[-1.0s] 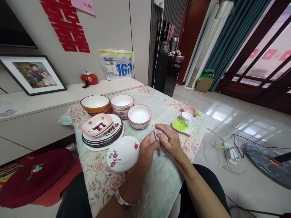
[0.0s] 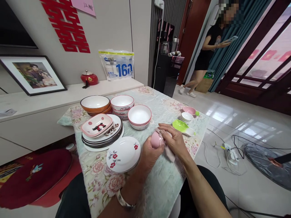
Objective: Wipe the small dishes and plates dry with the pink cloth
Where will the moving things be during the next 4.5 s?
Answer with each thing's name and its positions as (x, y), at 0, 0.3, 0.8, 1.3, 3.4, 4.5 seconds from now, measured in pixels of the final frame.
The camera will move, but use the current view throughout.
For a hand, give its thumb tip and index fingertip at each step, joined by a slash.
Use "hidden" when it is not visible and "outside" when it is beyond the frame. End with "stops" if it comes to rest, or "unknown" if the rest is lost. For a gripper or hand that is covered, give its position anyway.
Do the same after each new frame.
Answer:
pink radish-shaped dish with green leaf: (156, 140) (157, 145) (164, 139) (154, 143) (161, 136) (163, 147)
pink cloth: (168, 151) (169, 150) (176, 148) (160, 144) (178, 152) (180, 158)
right hand: (162, 131)/(158, 128) (158, 136)/(155, 134) (170, 124)/(168, 127) (159, 138)/(154, 135) (168, 129)/(164, 129) (165, 130)/(165, 138)

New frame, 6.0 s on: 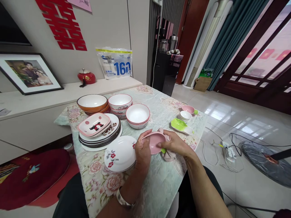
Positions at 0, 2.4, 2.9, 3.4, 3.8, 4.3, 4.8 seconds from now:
pink radish-shaped dish with green leaf: (154, 143) hidden hidden (188, 107) stops
pink cloth: (168, 153) (161, 138) stops
left hand: (149, 135)/(149, 130) (161, 146)/(163, 133) stops

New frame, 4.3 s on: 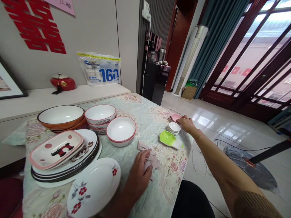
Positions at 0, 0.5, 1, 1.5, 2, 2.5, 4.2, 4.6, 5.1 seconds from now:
pink cloth: (151, 157) (151, 157) (150, 157) (148, 174) (147, 182) (140, 164) (147, 150) (148, 164) (151, 148)
green and white cabbage-shaped dish: (170, 140) (170, 140) (170, 141) (153, 151) (140, 161) (136, 157) hidden (136, 163) (145, 166)
left hand: (148, 167)/(151, 151) (149, 167)/(151, 151) (149, 167)/(151, 151) (143, 155)/(145, 145) (126, 149)/(139, 144) (130, 149)/(144, 144) unknown
right hand: (180, 123)/(176, 123) (183, 122)/(178, 122) (178, 138)/(179, 144) (160, 154)/(164, 160) (148, 176)/(144, 164) (148, 153)/(144, 150) (146, 155)/(144, 156) (140, 169)/(140, 171) (153, 154)/(160, 156)

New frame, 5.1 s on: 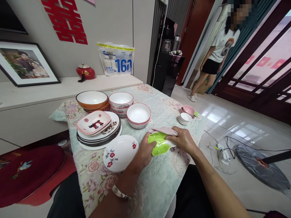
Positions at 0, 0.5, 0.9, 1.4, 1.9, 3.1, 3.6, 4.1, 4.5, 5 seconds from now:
pink cloth: (165, 131) (164, 133) (155, 140) (167, 125) (167, 130) (163, 135) (163, 129) (160, 132) (157, 141) (160, 132)
green and white cabbage-shaped dish: (160, 143) (158, 142) (153, 140) (159, 138) (157, 139) (165, 146) (163, 142) (156, 140) (157, 136) (156, 139)
left hand: (160, 142)/(156, 133) (158, 147)/(155, 131) (159, 146)/(154, 130) (159, 143)/(154, 130) (158, 141)/(152, 130) (160, 139)/(159, 137) (161, 147)/(161, 138) (159, 148)/(156, 130) (159, 149)/(157, 130) (159, 151)/(157, 130)
right hand: (166, 136)/(172, 138) (169, 135)/(166, 134) (159, 144)/(154, 144) (173, 127)/(170, 125) (162, 137)/(161, 133) (170, 140)/(168, 137) (167, 133)/(168, 129) (158, 134)/(157, 128) (158, 144)/(152, 139) (159, 134)/(159, 128)

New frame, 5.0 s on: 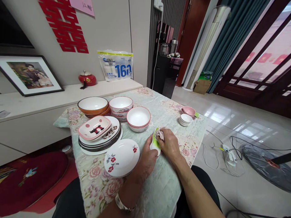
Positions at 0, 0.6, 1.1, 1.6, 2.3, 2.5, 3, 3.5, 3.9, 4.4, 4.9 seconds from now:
pink cloth: (160, 135) (155, 142) (160, 137) (157, 149) (165, 134) (169, 133) (166, 136) (163, 141) (175, 139) (176, 147) (167, 151)
green and white cabbage-shaped dish: (156, 142) (156, 138) (155, 140) (156, 138) (157, 141) (158, 142) (160, 146) (160, 151) (162, 146) (164, 144) (161, 140)
left hand: (159, 154)/(157, 133) (158, 153)/(152, 133) (158, 153)/(153, 132) (150, 136)/(152, 130) (155, 140)/(153, 133) (155, 139)/(156, 134) (158, 140)/(161, 139) (159, 141)/(162, 142) (158, 140)/(160, 138) (155, 138)/(158, 144) (153, 136)/(155, 142)
right hand: (159, 136)/(159, 131) (155, 144)/(152, 141) (160, 138)/(159, 135) (153, 155)/(150, 151) (165, 134)/(165, 132) (166, 132)/(166, 130) (164, 135)/(163, 134) (161, 140)/(157, 134) (170, 129)/(167, 132) (169, 128)/(163, 134) (161, 134)/(159, 138)

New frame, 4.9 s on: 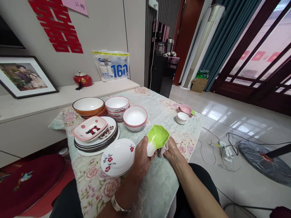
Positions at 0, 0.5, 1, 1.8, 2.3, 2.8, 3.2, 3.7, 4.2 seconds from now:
pink cloth: (163, 148) (164, 139) (163, 140) (161, 152) (157, 143) (156, 151) (159, 142) (160, 139) (160, 138)
green and white cabbage-shaped dish: (157, 139) (153, 137) (154, 137) (143, 139) (142, 138) (147, 133) (174, 111) (191, 108) (188, 108)
left hand: (149, 134)/(152, 140) (144, 136)/(150, 142) (148, 137)/(151, 137) (138, 133)/(136, 129) (136, 133)/(134, 129) unknown
right hand: (158, 132)/(156, 137) (165, 128)/(162, 127) (159, 132)/(157, 134) (156, 139)/(154, 143) (160, 137)/(156, 133) (159, 134)/(157, 138) (182, 113)/(180, 117) (198, 109)/(197, 111) (194, 108)/(194, 110)

